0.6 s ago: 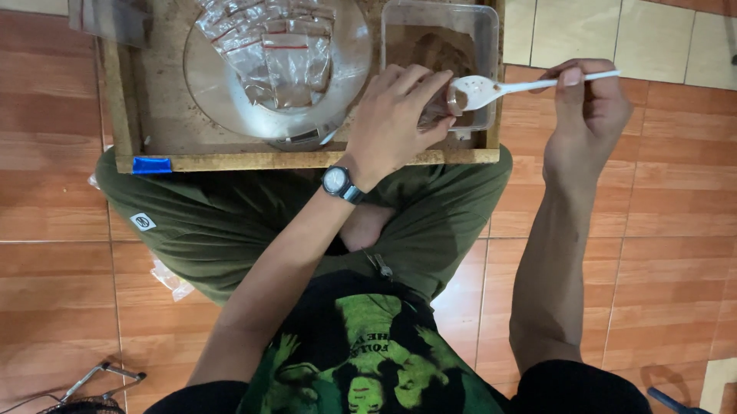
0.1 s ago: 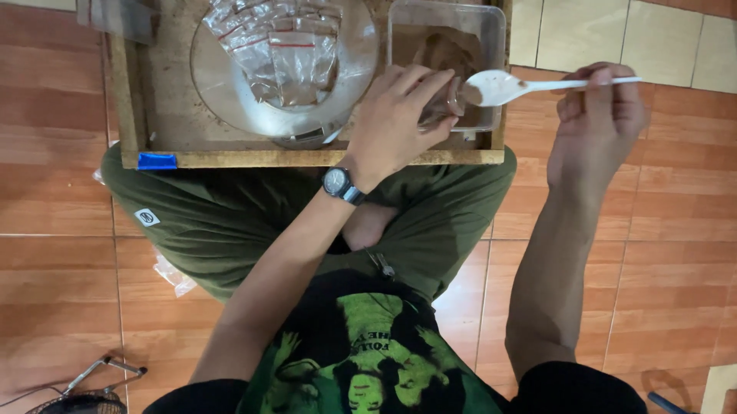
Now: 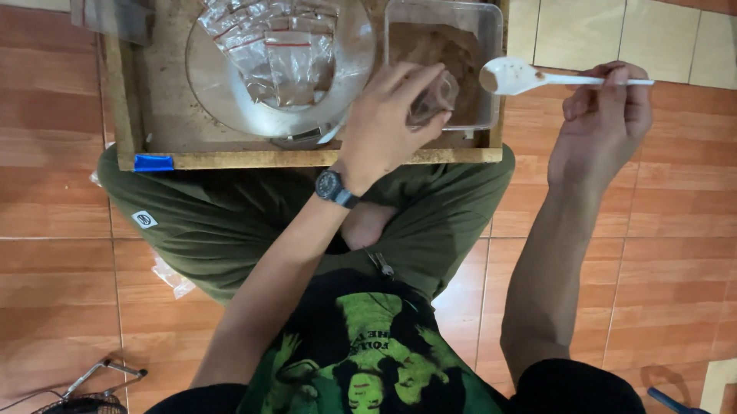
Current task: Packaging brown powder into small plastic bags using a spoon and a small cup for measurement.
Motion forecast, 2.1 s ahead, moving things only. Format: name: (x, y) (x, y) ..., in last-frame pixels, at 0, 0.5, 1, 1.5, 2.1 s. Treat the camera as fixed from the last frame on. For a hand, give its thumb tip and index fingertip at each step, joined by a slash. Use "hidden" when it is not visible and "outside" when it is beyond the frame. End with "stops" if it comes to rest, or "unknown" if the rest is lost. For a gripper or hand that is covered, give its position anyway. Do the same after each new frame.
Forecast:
white plastic spoon: (558, 79) (476, 86) (496, 92) (514, 90) (540, 88)
small clear plastic bag with brown powder: (433, 99) (414, 84) (415, 91) (428, 98) (441, 103)
left hand: (442, 114)/(441, 66) (424, 108)/(417, 48) (422, 116)/(416, 60) (433, 121)/(433, 65) (454, 119)/(453, 69)
right hand: (621, 72)/(610, 72) (495, 84)/(489, 81) (534, 87)/(519, 87) (556, 83)/(540, 84) (596, 72)/(574, 79)

